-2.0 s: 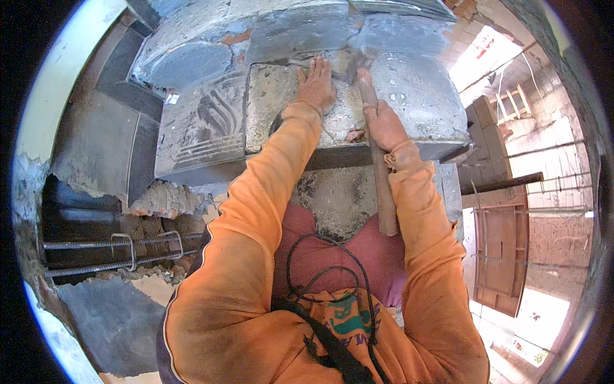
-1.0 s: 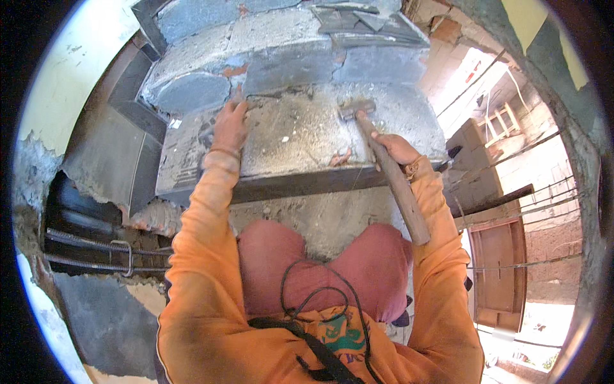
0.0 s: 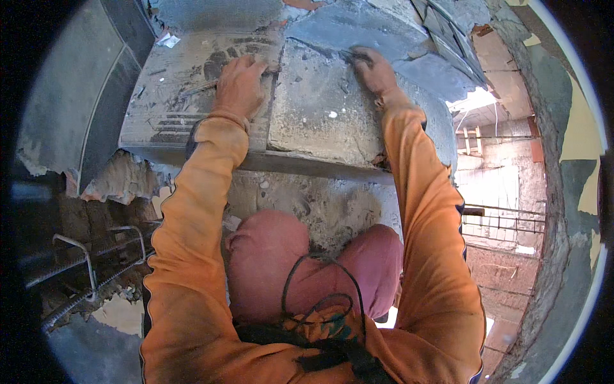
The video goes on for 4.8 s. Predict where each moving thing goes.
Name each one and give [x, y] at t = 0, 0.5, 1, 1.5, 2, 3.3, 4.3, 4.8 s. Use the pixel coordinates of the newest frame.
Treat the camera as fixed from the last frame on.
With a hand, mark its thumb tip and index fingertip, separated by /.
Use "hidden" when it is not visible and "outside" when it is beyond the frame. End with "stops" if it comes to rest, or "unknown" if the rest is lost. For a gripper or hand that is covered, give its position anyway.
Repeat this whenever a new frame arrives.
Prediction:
wooden-handled hammer: hidden hidden hidden [415, 160] [415, 160] [415, 160] [415, 160] [402, 153]
thin metal chisel: [230, 81] [225, 84] [228, 80] [230, 78] [243, 74] [221, 69] [302, 80] [343, 91]
handful of dark tile shards: [357, 58] [345, 73] [346, 88] [343, 89] [339, 86] hidden hidden hidden
left hand: [252, 81]/[260, 64] [250, 81]/[260, 62] [252, 77]/[261, 59] [250, 77]/[261, 59] [249, 80]/[257, 61] [239, 85]/[248, 65] [332, 131]/[348, 128] [350, 102]/[362, 97]
right hand: [352, 60]/[351, 51] [347, 81]/[344, 62] [348, 99]/[350, 74] [334, 96]/[339, 84] [338, 93]/[338, 83] [343, 204]/[336, 194] [370, 223]/[363, 202] [401, 174]/[413, 168]

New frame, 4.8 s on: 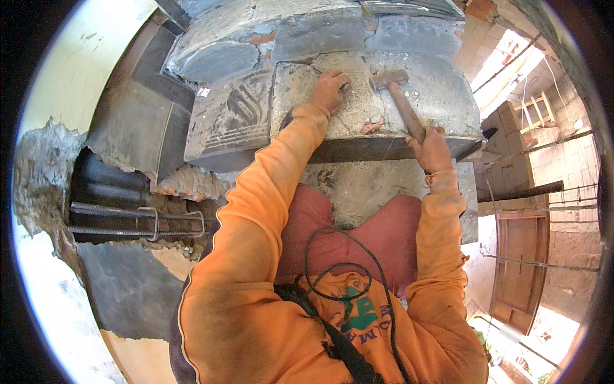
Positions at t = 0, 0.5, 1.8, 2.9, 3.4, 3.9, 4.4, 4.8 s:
wooden-handled hammer: [411, 120] [408, 129] [375, 138] [373, 132] [369, 140] [364, 132] [363, 148] [387, 145]
thin metal chisel: [331, 84] [340, 79] [336, 71] [339, 66] [336, 67] [337, 66] [329, 77] [332, 66]
left hand: [342, 91]/[350, 83] [352, 81]/[359, 72] [351, 73]/[356, 66] [350, 73]/[354, 63] [348, 72]/[348, 64] [347, 73]/[344, 63] [338, 81]/[339, 62] [338, 75]/[342, 67]
right hand: [411, 140]/[427, 132] [418, 143]/[424, 136] [365, 131]/[376, 122] [365, 131]/[373, 130] [370, 131]/[374, 129] [362, 129]/[368, 127] [364, 132]/[368, 131] [387, 136]/[387, 136]

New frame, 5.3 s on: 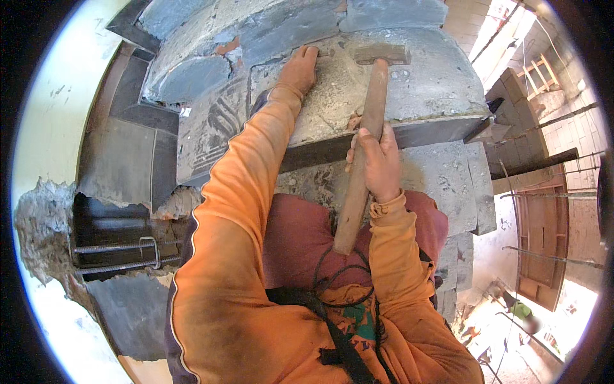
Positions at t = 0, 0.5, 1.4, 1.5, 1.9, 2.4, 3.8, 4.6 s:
wooden-handled hammer: [369, 136] [338, 131] [372, 142] [376, 139] [378, 139] [378, 119] [365, 119] [382, 105]
thin metal chisel: [305, 57] [301, 60] [313, 60] [315, 60] [320, 60] [330, 50] [327, 44] [328, 37]
left hand: [312, 62]/[317, 52] [311, 59]/[314, 51] [291, 93]/[296, 79] [307, 98]/[317, 85] [329, 71]/[341, 59] [336, 62]/[344, 49] [337, 46]/[341, 38] [336, 45]/[336, 37]
right hand: [363, 129]/[364, 128] [340, 120]/[345, 121] [368, 132]/[367, 129] [372, 131]/[370, 127] [373, 132]/[369, 127] [366, 116]/[371, 113] [366, 95]/[370, 96] [376, 96]/[373, 98]

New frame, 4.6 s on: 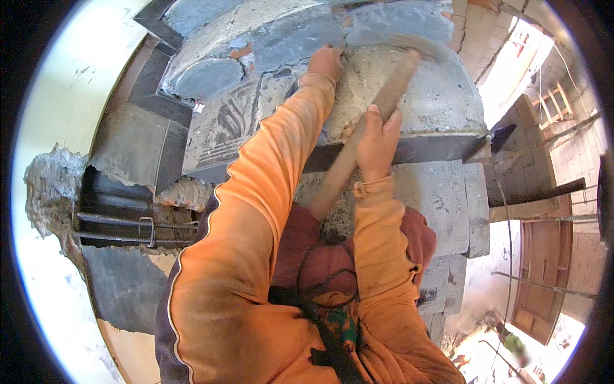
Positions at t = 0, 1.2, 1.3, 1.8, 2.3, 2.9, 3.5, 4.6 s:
wooden-handled hammer: [372, 117] [351, 124] [360, 131] [381, 115] [351, 129] [364, 132] [396, 141] [401, 132]
left hand: [341, 59]/[342, 51] [340, 58]/[341, 52] [336, 61]/[336, 54] [338, 61]/[332, 53] [326, 68]/[319, 48] [333, 73]/[324, 49] [333, 74]/[324, 50] [343, 69]/[344, 48]
right hand: [366, 107]/[365, 110] [359, 104]/[368, 107] [361, 106]/[367, 109] [370, 101]/[376, 105] [355, 106]/[360, 111] [371, 100]/[372, 107] [386, 117]/[378, 124] [394, 114]/[395, 123]

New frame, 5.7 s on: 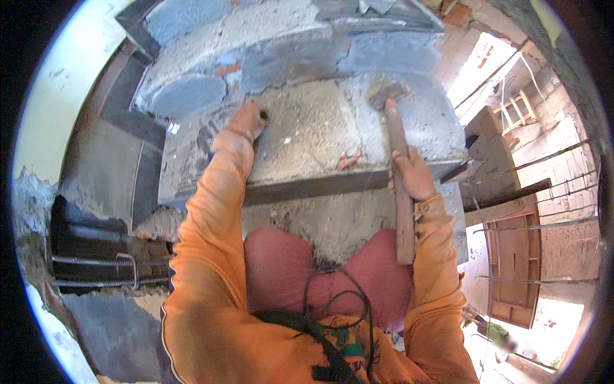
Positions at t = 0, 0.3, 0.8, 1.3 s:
small dark tile fragment: [263, 115] [266, 107] outside hidden
left hand: [267, 121]/[268, 114] [273, 111]/[270, 106] [334, 1]/[324, 7] [319, 99]/[318, 83]

